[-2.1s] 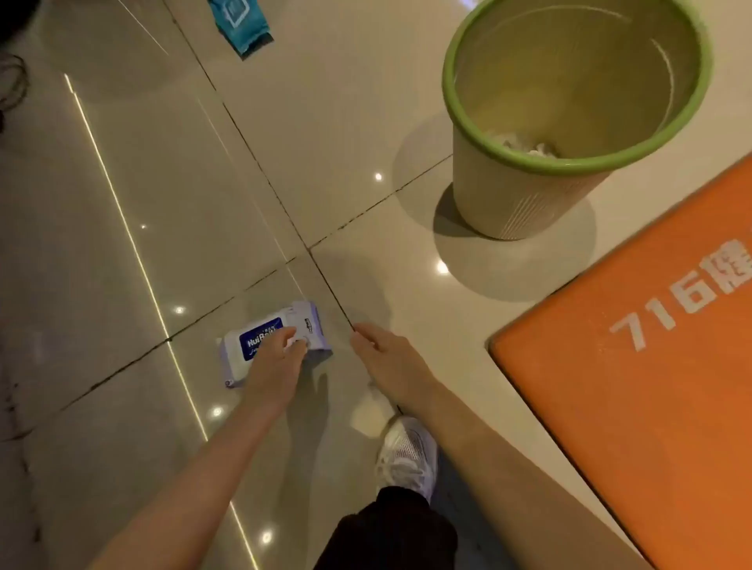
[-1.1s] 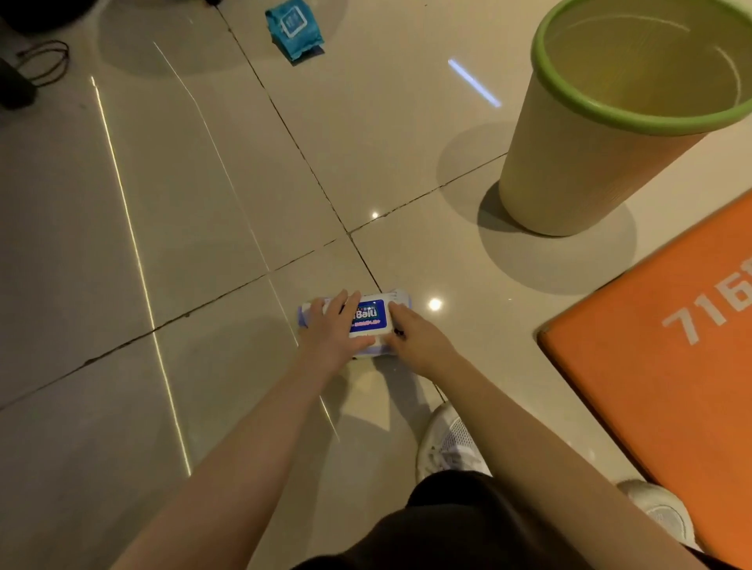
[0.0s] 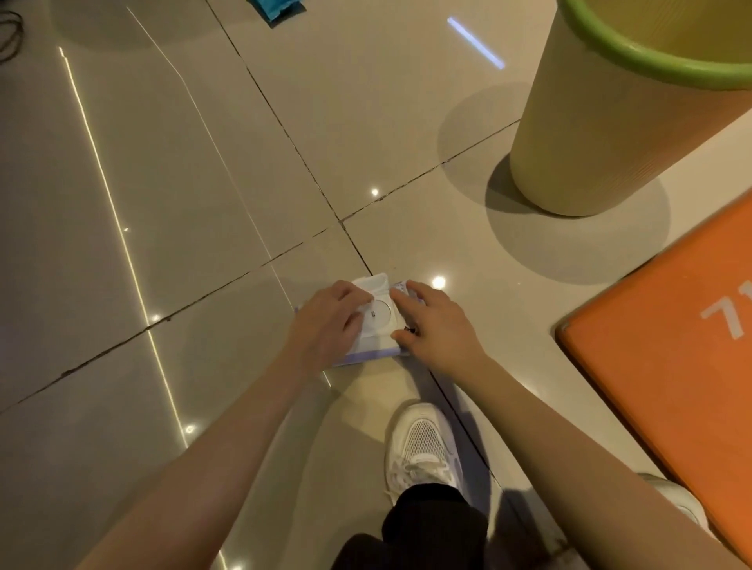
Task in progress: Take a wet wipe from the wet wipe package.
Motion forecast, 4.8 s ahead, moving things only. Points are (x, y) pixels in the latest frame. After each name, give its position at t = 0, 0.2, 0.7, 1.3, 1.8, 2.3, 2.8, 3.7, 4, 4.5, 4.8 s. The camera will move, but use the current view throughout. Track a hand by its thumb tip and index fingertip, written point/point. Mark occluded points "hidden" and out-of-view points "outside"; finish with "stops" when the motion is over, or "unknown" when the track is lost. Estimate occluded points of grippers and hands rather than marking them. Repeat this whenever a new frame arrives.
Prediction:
white and lavender wet wipe package: (367, 324) (365, 325) (365, 327) (354, 331) (358, 329) (358, 327) (367, 327) (370, 324) (370, 325) (363, 321) (348, 320)
white wet wipe: hidden hidden hidden hidden (356, 313) (353, 318) (368, 295) (390, 303) (428, 323) (447, 333) (567, 327)
left hand: (355, 312)/(365, 300) (363, 320)/(378, 306) (335, 320)/(333, 324) (335, 325)/(321, 326) (335, 322)/(325, 320) (329, 317)/(326, 310) (324, 318)/(328, 308) (360, 317)/(329, 281) (358, 316)/(342, 268) (373, 345)/(370, 326) (442, 326)/(442, 297)
right hand: (398, 333)/(394, 287) (396, 332)/(392, 284) (398, 330)/(392, 285) (365, 329)/(367, 327) (379, 289)/(372, 299) (367, 320)/(369, 319) (394, 278)/(392, 286) (407, 316)/(407, 312) (448, 318)/(445, 312) (469, 316)/(465, 304) (568, 283)/(564, 275)

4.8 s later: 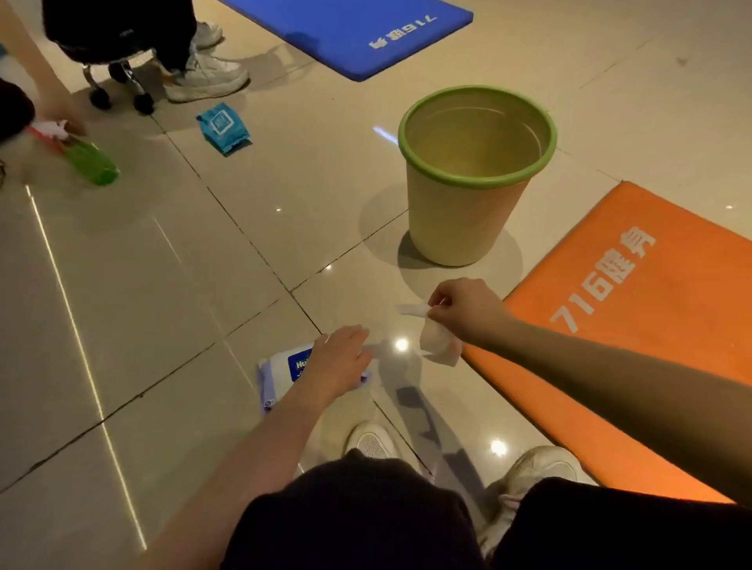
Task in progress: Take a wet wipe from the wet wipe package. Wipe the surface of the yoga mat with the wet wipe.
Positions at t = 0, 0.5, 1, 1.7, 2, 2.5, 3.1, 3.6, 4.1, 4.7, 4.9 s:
white wet wipe: (436, 334) (575, 338) (532, 353) (563, 336) (576, 332) (569, 343) (551, 333) (545, 318) (511, 337) (510, 331) (527, 324)
orange yoga mat: (652, 341) (652, 341) (709, 364) outside outside outside (678, 363) stops
left hand: (367, 354)/(367, 335) (486, 339)/(478, 328) (487, 349)/(479, 349) (537, 303)/(528, 280) (550, 297)/(547, 272) (539, 301)/(535, 277) (519, 298)/(520, 283) (517, 298)/(515, 285) (513, 299)/(514, 288) stops
right hand: (428, 305)/(429, 302) (581, 310)/(587, 320) (544, 353)/(544, 349) (532, 380)/(572, 336) (554, 383)/(578, 334) (575, 366)/(573, 348) (561, 350)/(557, 349) (551, 334)/(546, 326) (523, 346)/(514, 335) (518, 332)/(507, 336) (533, 323)/(530, 326)

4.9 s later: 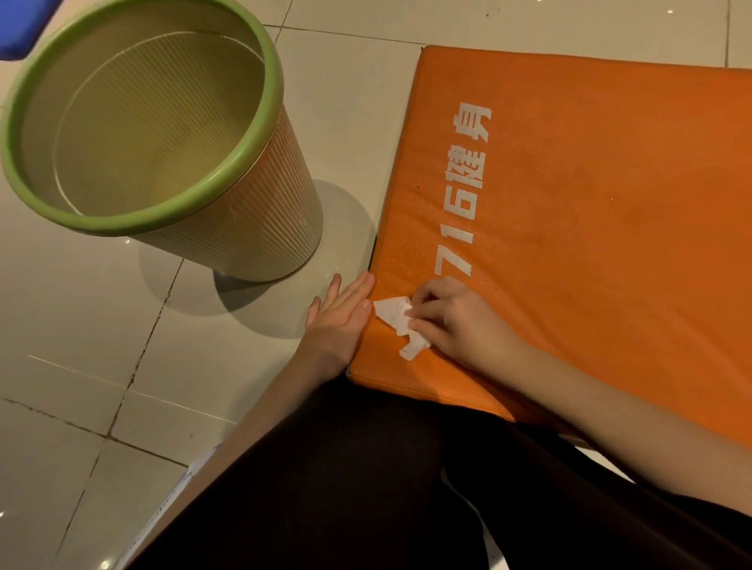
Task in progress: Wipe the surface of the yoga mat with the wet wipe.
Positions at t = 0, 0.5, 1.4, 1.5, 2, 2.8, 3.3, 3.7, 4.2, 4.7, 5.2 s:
white wet wipe: (402, 323) (390, 342) (434, 239) (404, 256) (413, 261) (403, 236) (422, 218) (422, 223) (428, 212) (413, 200) (411, 208)
left hand: (364, 296)/(372, 269) (366, 297)/(373, 270) (384, 293)/(382, 257) (385, 295)/(382, 258) (392, 285)/(383, 249) (391, 286)/(381, 250) (390, 285)/(382, 249) (403, 277)/(391, 242) (404, 265)/(392, 232) (411, 256)/(395, 221) (411, 259)/(394, 223)
right hand: (408, 321)/(408, 320) (403, 354)/(397, 351) (449, 253)/(444, 251) (420, 285)/(412, 279) (432, 280)/(426, 270) (400, 266)/(404, 228) (401, 249)/(412, 210) (407, 260)/(414, 220) (433, 239)/(429, 208) (408, 229)/(410, 194) (419, 230)/(413, 198)

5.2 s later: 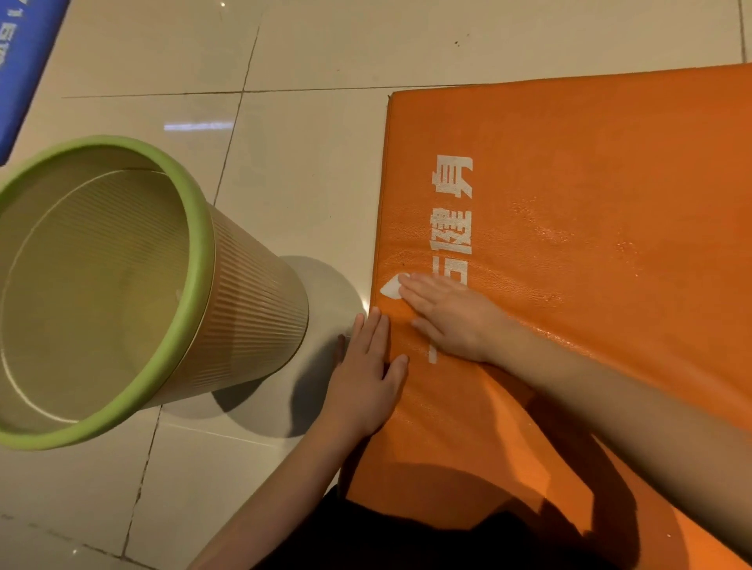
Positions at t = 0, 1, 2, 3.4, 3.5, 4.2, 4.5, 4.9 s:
white wet wipe: (397, 287) (452, 322) (403, 279) (423, 241) (423, 233) (409, 217) (417, 197) (411, 184)
left hand: (403, 348)/(382, 305) (408, 331)/(387, 291) (409, 328)/(391, 291) (412, 301)/(397, 265) (412, 302)/(396, 267) (422, 287)/(401, 249) stops
right hand: (409, 313)/(399, 273) (468, 349)/(454, 329) (418, 315)/(408, 272) (438, 264)/(437, 250) (427, 259)/(435, 252) (411, 257)/(406, 214) (413, 223)/(416, 182) (410, 215)/(411, 173)

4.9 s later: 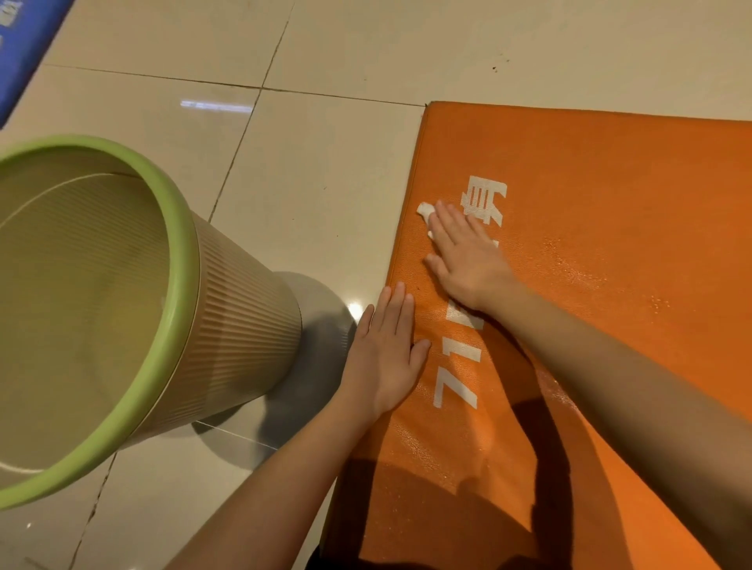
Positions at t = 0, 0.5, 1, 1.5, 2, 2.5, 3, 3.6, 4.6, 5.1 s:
white wet wipe: (428, 216) (422, 236) (458, 202) (436, 230) (460, 218) (469, 162) (450, 145) (472, 128) (461, 137) (474, 126)
orange yoga mat: (570, 341) (570, 341) (570, 341) (580, 334) (586, 329) (592, 323) (596, 327) (591, 325) (599, 318) (623, 307)
left hand: (426, 334)/(409, 287) (428, 331)/(409, 286) (425, 292)/(411, 247) (431, 273)/(410, 224) (434, 261)/(410, 186) (437, 258)/(411, 176) (437, 262)/(414, 176) (438, 259)/(413, 171) (456, 228)/(413, 148) (468, 171)/(441, 122)
right hand: (423, 250)/(429, 205) (434, 268)/(429, 222) (457, 233)/(465, 192) (445, 267)/(443, 226) (468, 250)/(463, 236) (467, 183)/(467, 177) (468, 184)/(460, 151) (476, 139)/(482, 104) (474, 158)/(466, 145) (484, 139)/(478, 123)

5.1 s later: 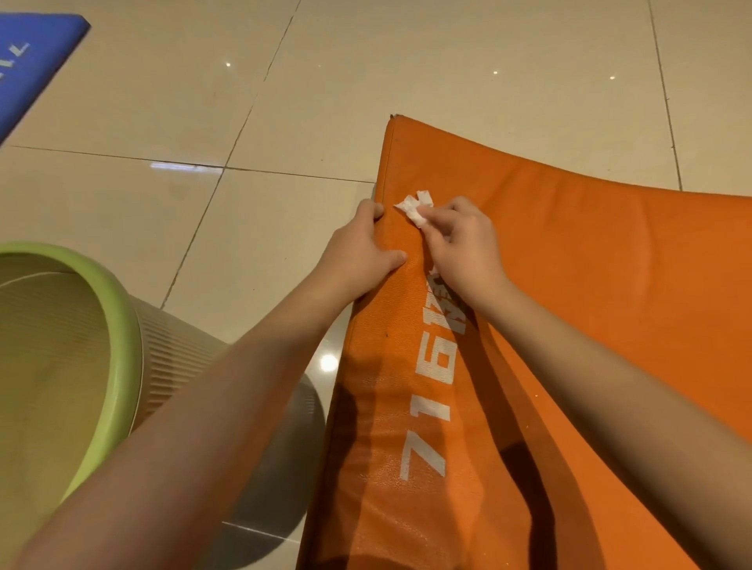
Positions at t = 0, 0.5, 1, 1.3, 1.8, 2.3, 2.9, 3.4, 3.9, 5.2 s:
white wet wipe: (415, 208) (443, 176) (400, 197) (400, 169) (435, 126) (432, 134) (460, 147) (489, 155) (498, 156) (445, 197)
left hand: (411, 249)/(385, 205) (422, 244)/(388, 164) (408, 275)/(377, 193) (409, 276)/(380, 192) (414, 277)/(381, 194) (412, 279)/(380, 196) (413, 278)/(381, 196) (414, 274)/(382, 193) (415, 271)/(382, 194) (403, 270)/(372, 195)
right hand: (424, 219)/(418, 205) (452, 182)/(450, 173) (401, 207)/(403, 203) (399, 186)/(404, 186) (440, 123)/(437, 140) (436, 153)/(437, 147) (463, 159)/(465, 160) (495, 182)/(488, 174) (462, 186)/(494, 154) (437, 225)/(456, 185)

